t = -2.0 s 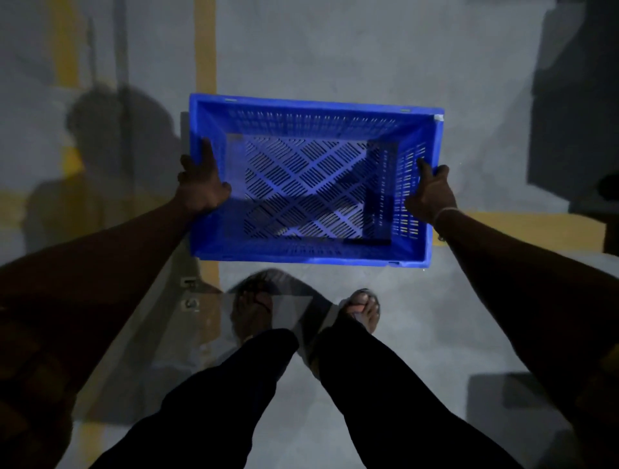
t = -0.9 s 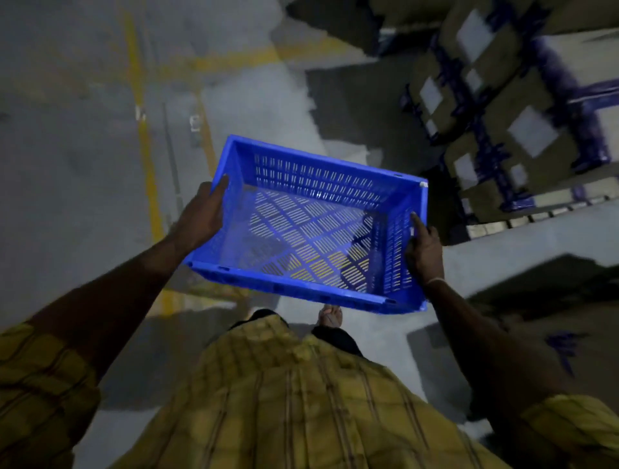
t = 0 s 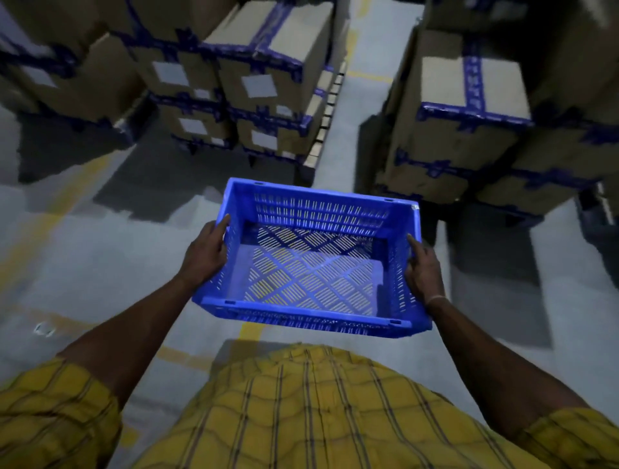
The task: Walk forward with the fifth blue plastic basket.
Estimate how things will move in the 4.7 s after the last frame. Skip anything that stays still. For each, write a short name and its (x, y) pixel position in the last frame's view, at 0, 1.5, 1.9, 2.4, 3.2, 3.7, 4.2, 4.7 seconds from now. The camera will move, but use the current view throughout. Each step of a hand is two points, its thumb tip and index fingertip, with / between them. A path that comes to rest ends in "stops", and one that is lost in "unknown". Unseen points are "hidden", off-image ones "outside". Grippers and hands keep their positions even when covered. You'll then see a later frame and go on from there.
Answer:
blue plastic basket: (314, 259) outside outside outside outside outside outside outside
left hand: (222, 249)/(228, 218) outside outside outside outside outside outside outside
right hand: (409, 265)/(409, 238) outside outside outside outside outside outside outside

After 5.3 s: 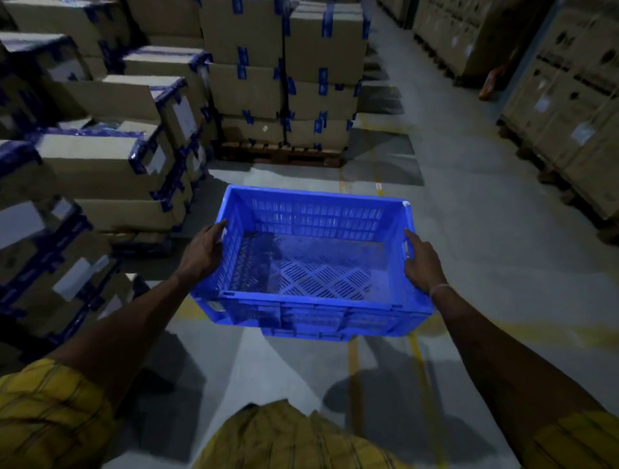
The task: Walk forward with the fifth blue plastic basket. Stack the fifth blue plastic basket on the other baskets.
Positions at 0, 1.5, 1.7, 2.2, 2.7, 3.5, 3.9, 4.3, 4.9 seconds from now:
blue plastic basket: (313, 261) (313, 198) stops
left hand: (220, 245)/(223, 223) (264, 201)/(256, 180) (268, 200)/(258, 185) (271, 197)/(261, 182) (351, 207)/(343, 192) (350, 205)/(344, 189) (309, 205)/(305, 185) (272, 205)/(270, 192) (266, 193)/(259, 173)
right hand: (409, 260)/(408, 232) (367, 208)/(381, 185) (360, 212)/(379, 190) (356, 207)/(379, 186) (389, 187)/(382, 196) (359, 194)/(370, 186) (357, 199)/(370, 195) (352, 200)/(368, 193) (281, 199)/(300, 196)

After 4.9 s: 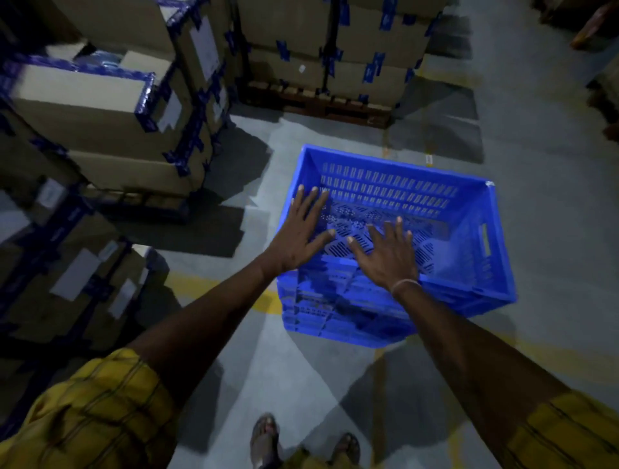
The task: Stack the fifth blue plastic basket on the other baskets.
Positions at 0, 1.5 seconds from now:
right hand: (352, 240)/(372, 226) (460, 262)/(492, 236)

